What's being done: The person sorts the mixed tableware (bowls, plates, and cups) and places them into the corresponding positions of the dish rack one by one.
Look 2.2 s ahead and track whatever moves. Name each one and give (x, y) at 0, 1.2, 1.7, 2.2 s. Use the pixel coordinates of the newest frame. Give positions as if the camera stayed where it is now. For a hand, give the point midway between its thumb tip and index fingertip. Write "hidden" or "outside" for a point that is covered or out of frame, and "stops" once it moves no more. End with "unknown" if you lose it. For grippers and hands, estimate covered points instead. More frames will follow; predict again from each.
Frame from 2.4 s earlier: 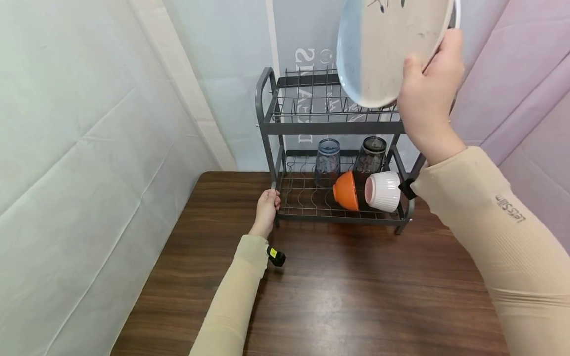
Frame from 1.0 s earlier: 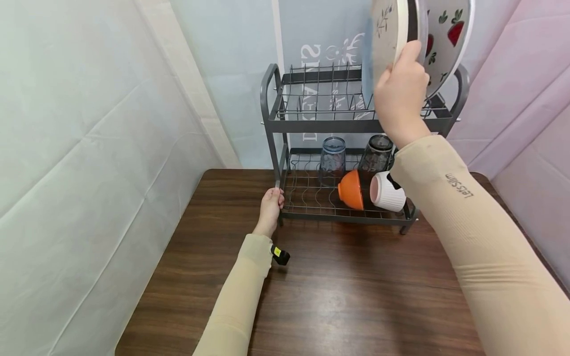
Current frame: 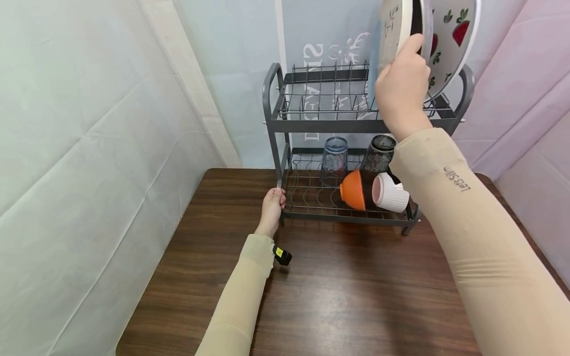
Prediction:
right hand: (409, 45) (396, 58) (396, 78) (412, 97)

